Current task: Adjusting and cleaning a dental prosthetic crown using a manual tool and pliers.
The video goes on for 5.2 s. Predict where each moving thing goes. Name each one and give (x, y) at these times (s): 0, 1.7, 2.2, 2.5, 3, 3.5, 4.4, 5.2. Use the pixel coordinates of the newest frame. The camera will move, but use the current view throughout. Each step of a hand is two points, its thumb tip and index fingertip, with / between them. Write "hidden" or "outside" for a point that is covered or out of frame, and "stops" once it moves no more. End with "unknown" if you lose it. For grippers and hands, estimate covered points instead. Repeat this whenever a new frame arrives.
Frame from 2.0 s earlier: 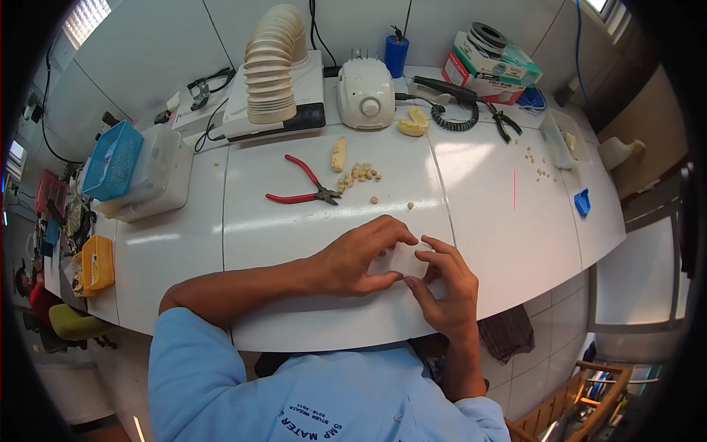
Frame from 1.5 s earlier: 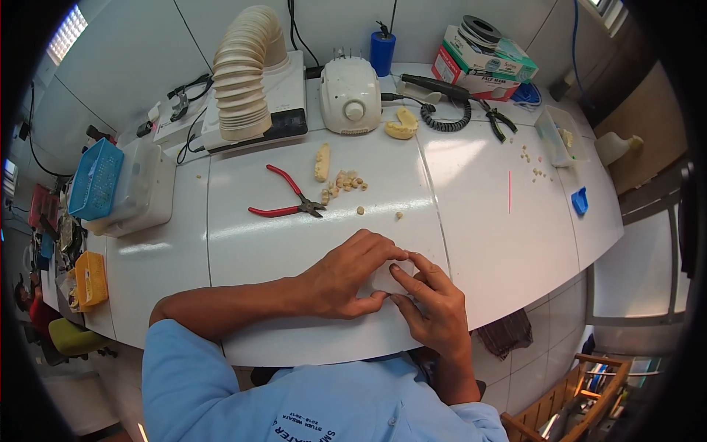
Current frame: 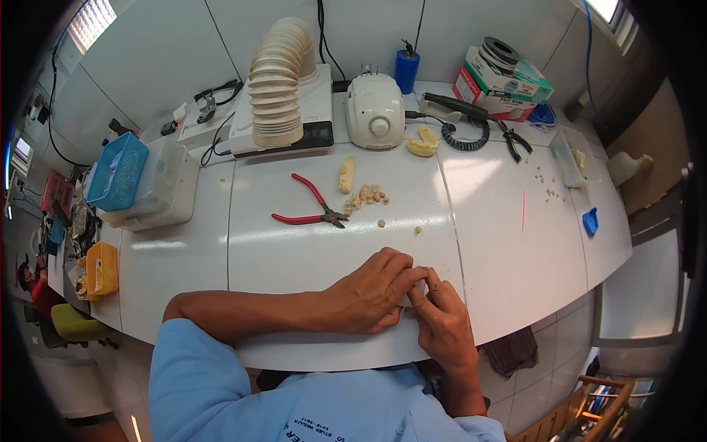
small clear plastic box: (413, 294) (410, 294) (419, 289) (482, 252) (483, 235) stops
left hand: (392, 310)/(421, 273) (395, 310)/(426, 274) (409, 308)/(429, 262) (417, 300)/(430, 260) (421, 303)/(423, 284) (341, 173)/(338, 164) (347, 193)/(356, 155) (391, 322)/(410, 311)
right hand: (413, 309)/(409, 283) (413, 310)/(405, 279) (448, 297)/(441, 269) (493, 266)/(493, 239) (508, 297)/(514, 279) (508, 301)/(510, 285) (463, 286)/(462, 264) (426, 162)/(425, 154)

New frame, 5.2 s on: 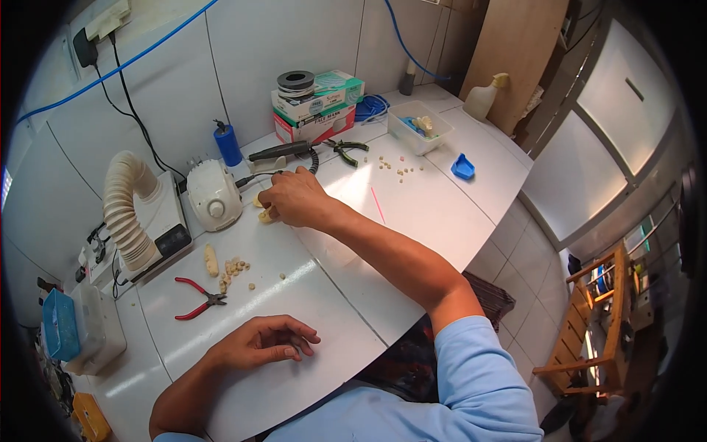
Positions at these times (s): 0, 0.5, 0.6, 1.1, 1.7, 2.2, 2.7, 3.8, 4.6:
yellow arch-shaped dental cast: (264, 210) (420, 121) (426, 126) (421, 126) hidden hidden hidden hidden hidden
oblong cream dental cast piece: (210, 260) (210, 260) (210, 260) (210, 260) (214, 266) (353, 119) (423, 130) hidden hidden
blue dental mold tray: (463, 168) (463, 168) (463, 168) (463, 168) (463, 168) (463, 168) hidden (467, 142) (369, 103)
right hand: (273, 215)/(270, 208) (418, 123)/(421, 119) (426, 129)/(429, 127) (420, 124)/(423, 120) (224, 261)/(216, 261) (362, 123)/(355, 114) (429, 132)/(426, 127) (453, 147)/(465, 147) (367, 107)/(369, 98)

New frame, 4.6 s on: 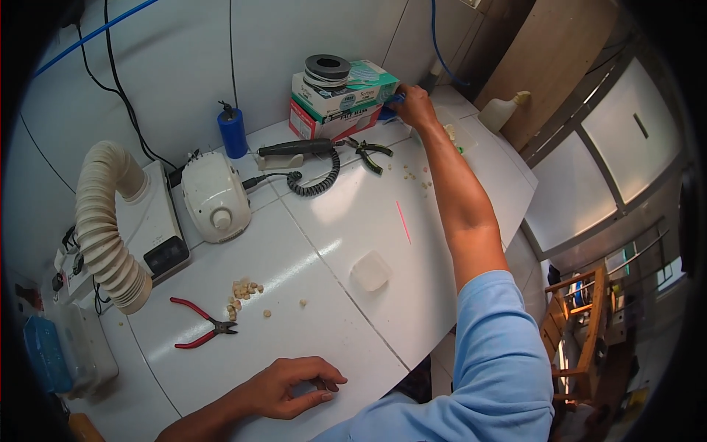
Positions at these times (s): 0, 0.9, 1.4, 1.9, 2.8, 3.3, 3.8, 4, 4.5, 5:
green and black pliers: (370, 154) (370, 154) (370, 154) (370, 154) (370, 154) (370, 154) (376, 146) (380, 154) (376, 274) (151, 351)
left hand: (328, 396)/(343, 384) (328, 399)/(343, 386) (328, 400)/(341, 386) (330, 401)/(343, 388) (338, 401)/(354, 386) (366, 194)/(368, 170) (379, 164)/(359, 144) (383, 162)/(359, 148) (331, 262)/(317, 258) (127, 353)/(131, 351)
right hand: (390, 104)/(392, 94) (403, 288)/(421, 275) outside outside outside/(483, 433) (492, 430)/(512, 413) (513, 418)/(528, 402) (513, 420)/(528, 404) (493, 433)/(510, 414) outside

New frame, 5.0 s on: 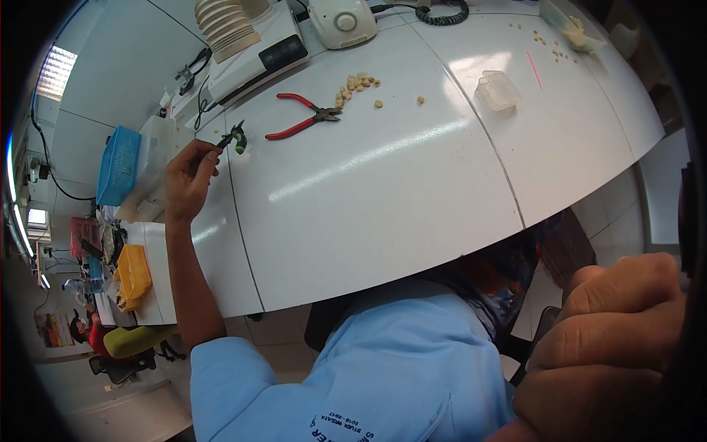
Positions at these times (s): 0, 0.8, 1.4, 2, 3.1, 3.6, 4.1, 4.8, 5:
green and black pliers: (234, 137) (215, 144) stops
red-handled cutting pliers: (309, 115) (308, 117) (242, 111) (233, 141) (217, 135) (214, 142) stops
thin pink stick: (535, 71) (535, 71) (535, 71) (535, 71) (535, 71) (535, 71) (528, 63) (520, 69) (525, 66)
left hand: (209, 152)/(215, 153) (289, 140)/(304, 95) (243, 126)/(226, 104) (245, 149)/(217, 132) (226, 143)/(198, 129) (455, 176)/(475, 137) (455, 45)/(438, 52) outside/(387, 47) (399, 57)/(392, 62)
right hand: (518, 379)/(555, 357) (545, 369)/(579, 343) (550, 362)/(584, 332) (537, 364)/(572, 332) (551, 375)/(584, 342) (620, 356)/(642, 302) (535, 68)/(531, 59) (533, 75)/(521, 58) (515, 66)/(518, 56)

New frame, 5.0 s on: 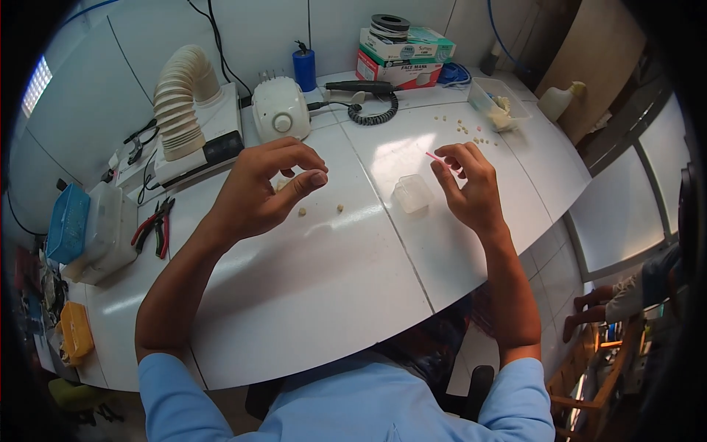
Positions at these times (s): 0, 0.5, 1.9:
small clear plastic box: (412, 194) (380, 230) (376, 234)
left hand: (325, 177)/(319, 176) (312, 210)/(310, 184) (366, 264)/(375, 229)
right hand: (433, 167)/(437, 156) (386, 247)/(372, 219) (452, 87)/(444, 83)

